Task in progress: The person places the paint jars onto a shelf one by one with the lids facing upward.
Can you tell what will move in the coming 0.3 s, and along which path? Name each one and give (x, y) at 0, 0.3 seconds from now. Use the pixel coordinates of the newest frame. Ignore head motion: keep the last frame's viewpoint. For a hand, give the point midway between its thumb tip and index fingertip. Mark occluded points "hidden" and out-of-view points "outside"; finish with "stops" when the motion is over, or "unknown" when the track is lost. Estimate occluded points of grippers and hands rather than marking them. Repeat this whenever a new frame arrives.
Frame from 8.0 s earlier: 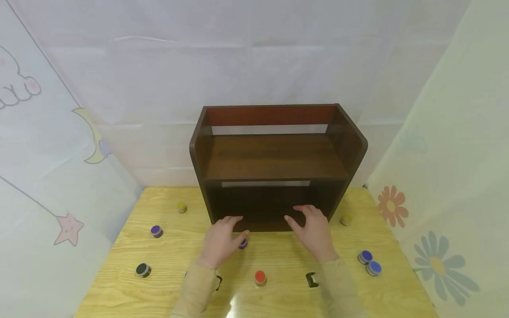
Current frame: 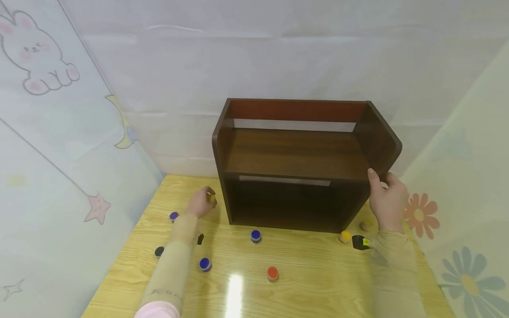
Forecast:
yellow-lidded paint jar: (212, 199) (211, 188)
left hand: (219, 199) (220, 188)

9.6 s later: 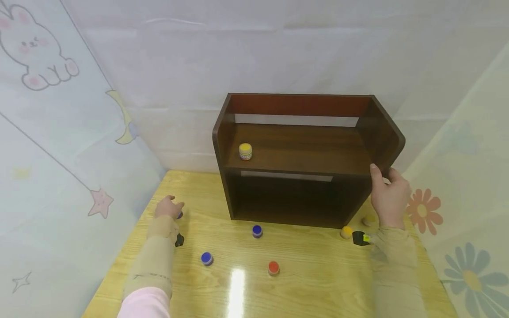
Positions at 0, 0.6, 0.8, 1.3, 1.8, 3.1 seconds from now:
purple-lidded paint jar: (180, 215) (181, 212) (184, 214) (188, 215) (190, 202) (194, 174)
left hand: (182, 201) (187, 214) (190, 217) (194, 220) (198, 205) (200, 176)

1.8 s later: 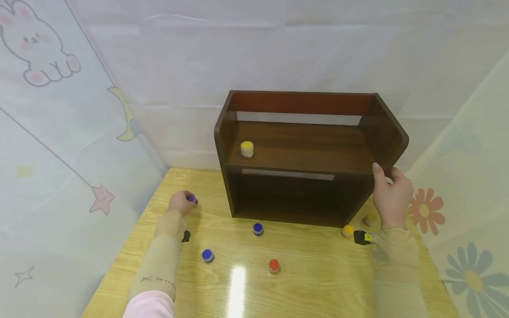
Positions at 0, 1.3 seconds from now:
purple-lidded paint jar: (192, 200) (195, 172)
left hand: (199, 203) (202, 174)

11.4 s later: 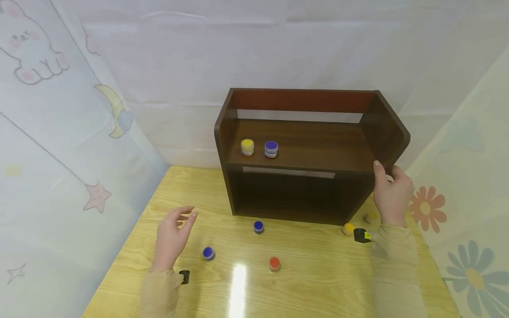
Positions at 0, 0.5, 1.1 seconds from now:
left hand: (199, 213) (210, 234) (216, 256)

